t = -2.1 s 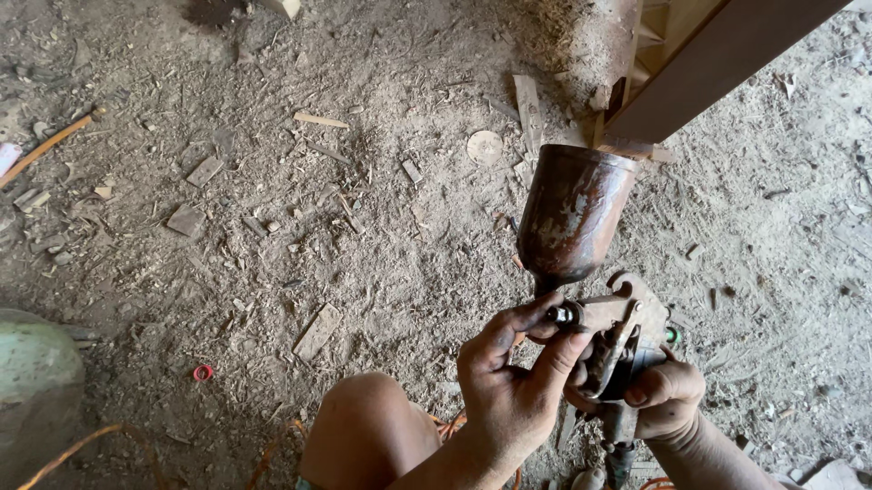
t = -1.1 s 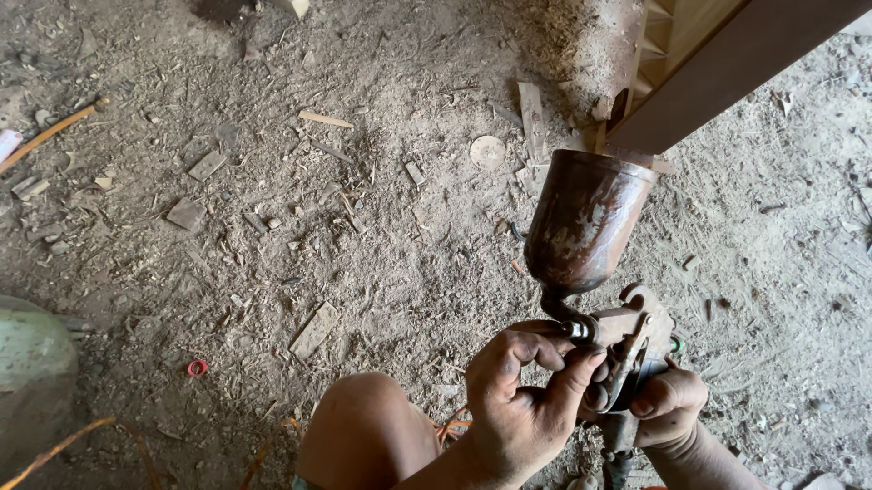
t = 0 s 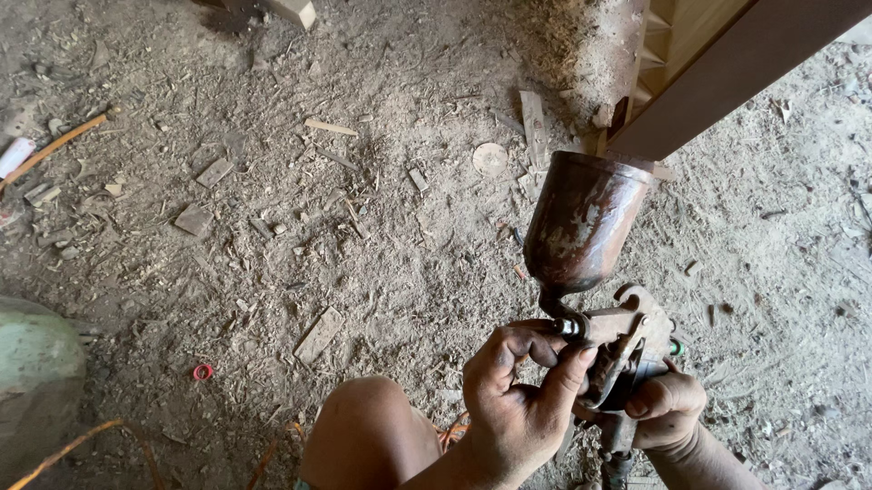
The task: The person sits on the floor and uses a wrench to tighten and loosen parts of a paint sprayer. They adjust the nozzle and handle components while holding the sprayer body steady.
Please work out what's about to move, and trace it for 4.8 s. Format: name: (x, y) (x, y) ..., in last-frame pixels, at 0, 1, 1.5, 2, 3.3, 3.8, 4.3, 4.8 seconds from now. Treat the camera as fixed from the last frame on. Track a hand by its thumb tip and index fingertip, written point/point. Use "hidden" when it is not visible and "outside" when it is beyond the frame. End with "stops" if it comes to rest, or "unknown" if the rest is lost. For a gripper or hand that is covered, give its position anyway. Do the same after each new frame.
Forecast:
metal paint spray gun with cup: (606, 302) (508, 315) (496, 326) (496, 331) (493, 339) stops
left hand: (586, 355)/(560, 361) (611, 397)/(594, 360) (591, 406)/(591, 354) (595, 393)/(583, 369) (602, 394)/(581, 371) (597, 401)/(573, 371) (602, 398)/(579, 379) (601, 422)/(583, 368)
right hand: (647, 407)/(595, 358) (563, 419)/(546, 387) (566, 437)/(551, 378) (573, 442)/(555, 390) (581, 457)/(557, 400) (575, 461)/(558, 401) (578, 466)/(558, 419) (578, 462)/(559, 405)

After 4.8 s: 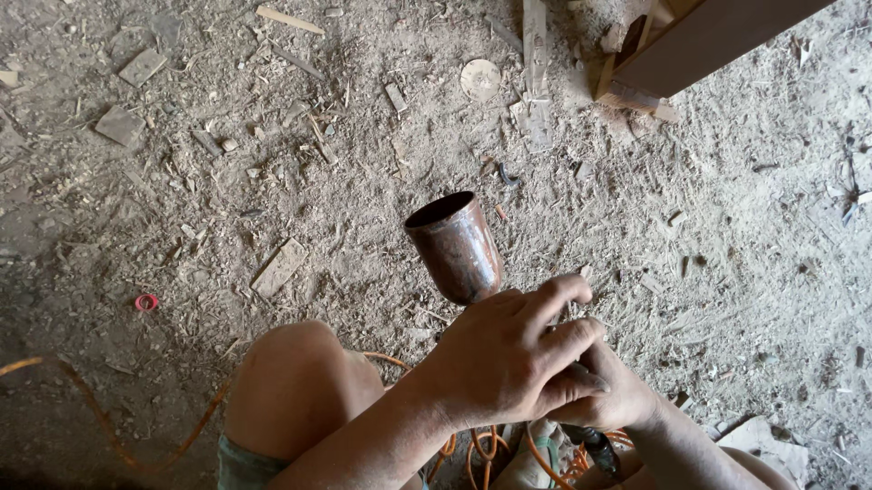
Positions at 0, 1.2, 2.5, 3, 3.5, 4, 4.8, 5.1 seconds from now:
metal paint spray gun with cup: (477, 286) (478, 284) (477, 286) (476, 286) (476, 282) (478, 283) (610, 263) (606, 271)
left hand: (591, 390)/(580, 332) (590, 376)/(566, 330) (596, 396)/(571, 343) (587, 378)/(570, 342) (583, 371)/(563, 338) (592, 373)/(568, 340) (532, 284)/(546, 265) (572, 324)/(575, 285)
right hand: (547, 408)/(534, 353) (545, 405)/(535, 346) (537, 410)/(525, 346) (541, 410)/(528, 332) (542, 400)/(528, 324) (538, 399)/(529, 332) (623, 363)/(577, 298) (637, 355)/(575, 325)

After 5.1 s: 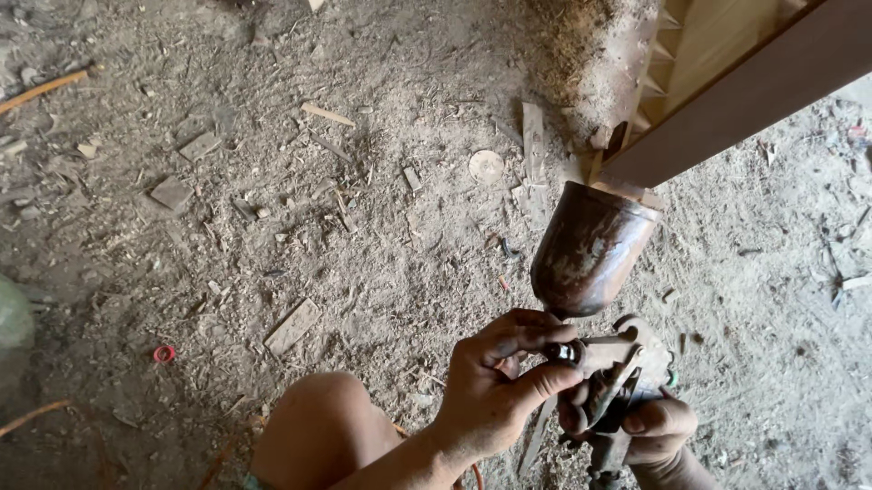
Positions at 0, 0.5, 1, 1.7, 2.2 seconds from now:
metal paint spray gun with cup: (602, 333) (595, 335) (597, 317) (581, 302) (575, 319)
left hand: (570, 373)/(571, 340) (574, 375)/(570, 346) (534, 337)/(535, 326) (569, 379)/(560, 346) (514, 341)/(517, 305)
right hand: (641, 419)/(582, 389) (636, 414)/(594, 402) (617, 406)/(568, 361) (610, 384)/(560, 347) (595, 402)/(562, 351)

